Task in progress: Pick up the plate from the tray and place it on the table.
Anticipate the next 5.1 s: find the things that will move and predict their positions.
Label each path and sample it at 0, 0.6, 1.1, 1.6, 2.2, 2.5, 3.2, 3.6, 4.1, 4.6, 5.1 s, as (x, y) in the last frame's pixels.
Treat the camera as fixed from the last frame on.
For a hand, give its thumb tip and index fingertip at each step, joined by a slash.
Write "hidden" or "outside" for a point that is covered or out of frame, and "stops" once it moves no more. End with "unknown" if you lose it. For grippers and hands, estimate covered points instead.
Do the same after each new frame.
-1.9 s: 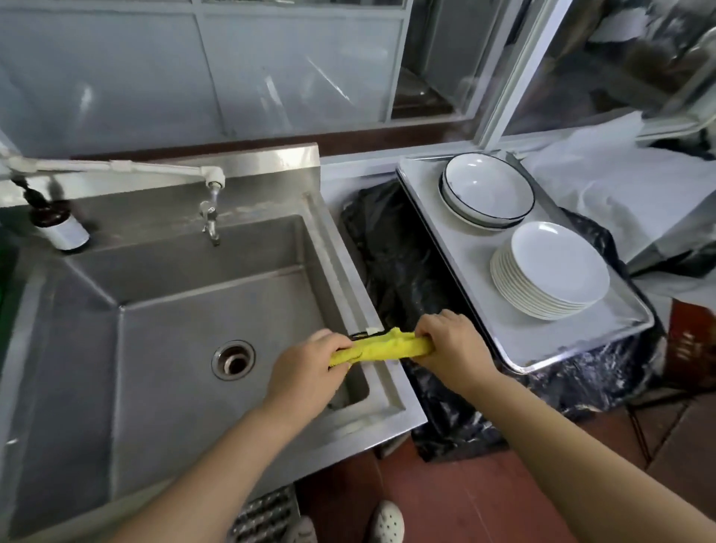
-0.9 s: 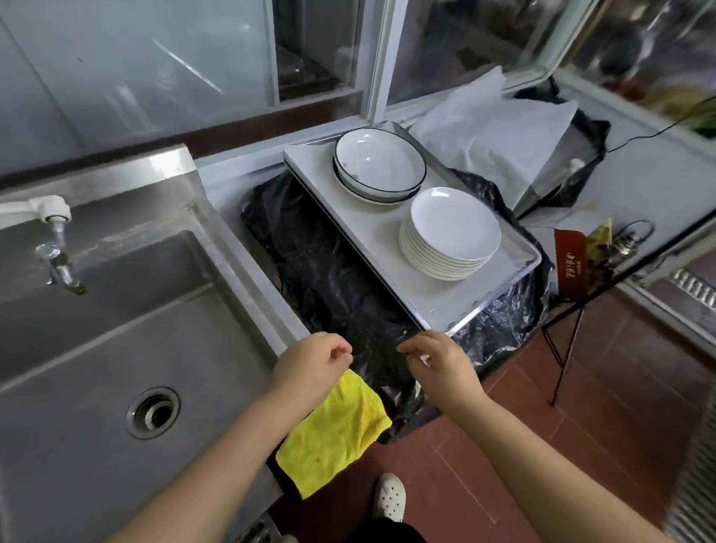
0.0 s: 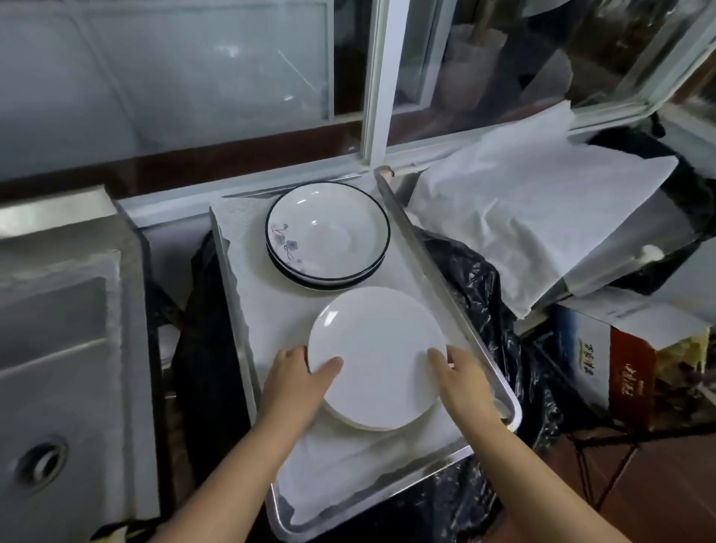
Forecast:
stack of white plates: (378, 356) (381, 354) (394, 350) (434, 411) outside hidden hidden hidden hidden hidden hidden
left hand: (338, 356)/(322, 362) (341, 343)/(322, 358) (357, 342)/(341, 339) (396, 380)/(377, 364) outside unknown
right hand: (431, 352)/(437, 372) (426, 345)/(439, 362) (433, 337)/(434, 339) (490, 412)/(501, 407) unknown

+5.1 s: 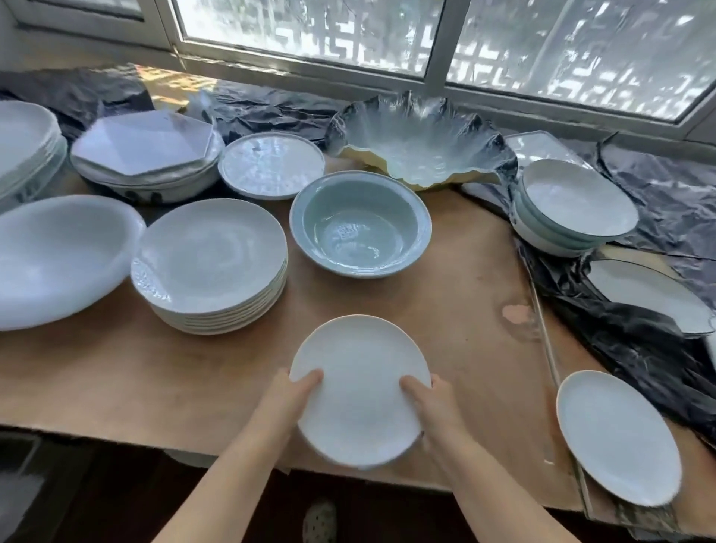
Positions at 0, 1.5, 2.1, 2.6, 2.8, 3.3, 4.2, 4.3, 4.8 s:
stack of white plates: (360, 390) (348, 360) stops
left hand: (320, 368)/(310, 371) (212, 456)/(191, 444) unknown
right hand: (402, 384)/(400, 376) (310, 410)/(303, 386) unknown

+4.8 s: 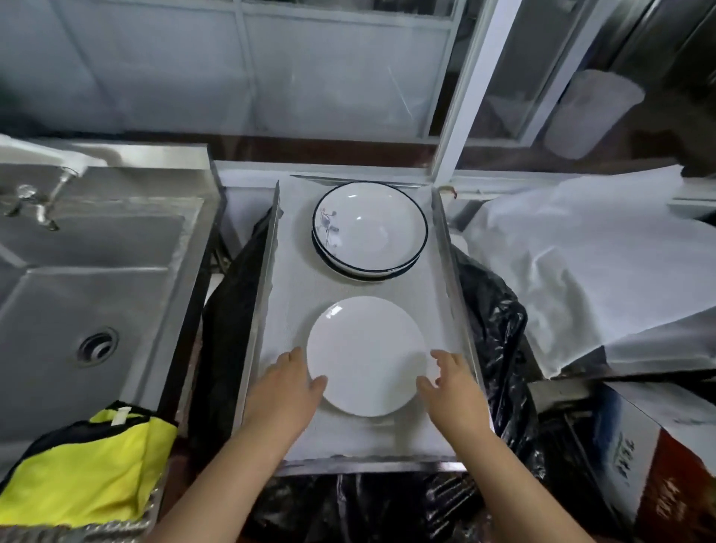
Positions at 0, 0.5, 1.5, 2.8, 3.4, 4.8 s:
stack of white plates: (367, 355) (367, 355) (373, 440) hidden hidden hidden
left hand: (322, 368)/(306, 363) (340, 351)/(313, 343) (348, 409)/(334, 369) unknown
right hand: (422, 374)/(431, 351) (398, 338)/(414, 341) (429, 456)/(447, 476) unknown

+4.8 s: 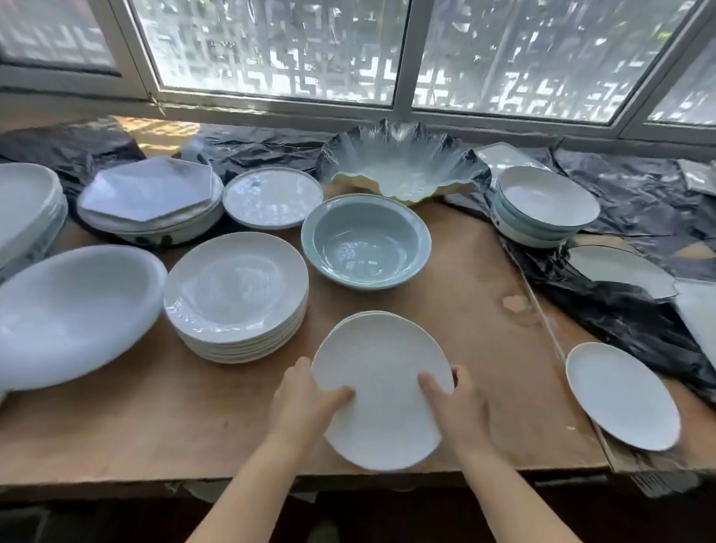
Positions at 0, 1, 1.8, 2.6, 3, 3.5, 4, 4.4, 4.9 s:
stack of white plates: (381, 392) (381, 354) (379, 355) (367, 378) (367, 378) hidden hidden hidden hidden
left hand: (351, 384)/(319, 375) (353, 349)/(325, 345) (353, 349)/(322, 348) (266, 428)/(237, 432) unknown
right hand: (422, 373)/(434, 376) (414, 337)/(428, 344) (408, 334)/(428, 341) (331, 388)/(325, 377) outside unknown

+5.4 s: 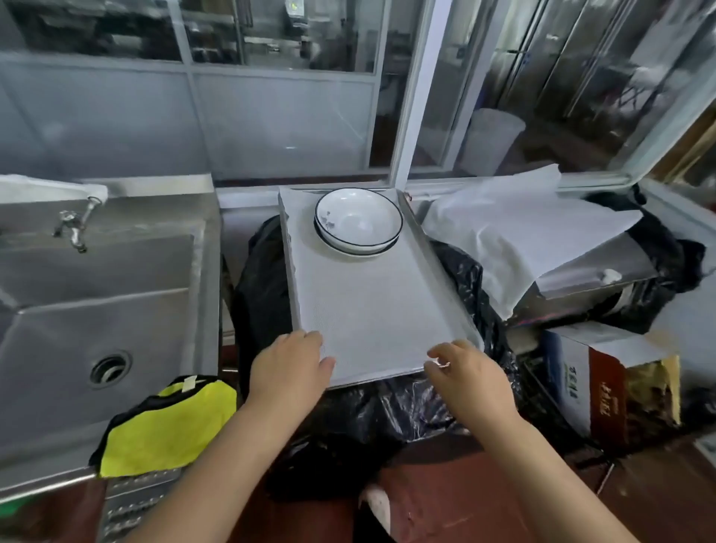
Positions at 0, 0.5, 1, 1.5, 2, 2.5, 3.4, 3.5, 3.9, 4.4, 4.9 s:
stack of black-rimmed floral plates: (358, 219) (358, 219) (357, 219) (356, 223) (363, 221) (387, 275) outside hidden hidden hidden hidden
left hand: (330, 349)/(320, 339) (335, 246)/(324, 245) (328, 223)/(316, 233) (327, 227)/(324, 231) (323, 225)/(319, 229) (334, 262)/(331, 266) outside outside unknown
right hand: (430, 358)/(426, 351) (407, 242)/(404, 242) (391, 209)/(396, 213) (389, 212)/(390, 219) (400, 211)/(402, 220) (444, 280)/(441, 285) unknown

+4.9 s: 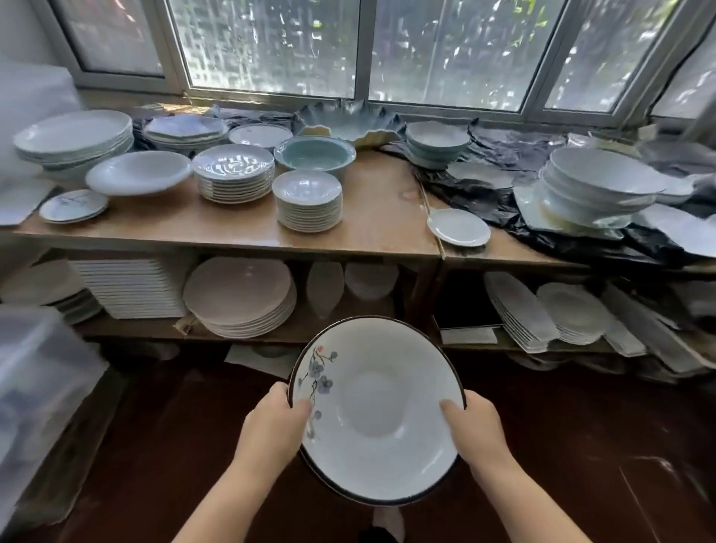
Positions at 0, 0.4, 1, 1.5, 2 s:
stack of black-rimmed floral plates: (376, 410) (415, 289) (392, 204) (394, 193) (388, 188)
left hand: (303, 397)/(302, 404) (362, 283)/(362, 287) (353, 195)/(353, 199) (362, 188)/(362, 189) (360, 192)/(359, 197)
right hand: (443, 404)/(436, 410) (463, 282)/(455, 287) (430, 203)/(424, 204) (425, 192)/(422, 193) (412, 181)/(410, 181)

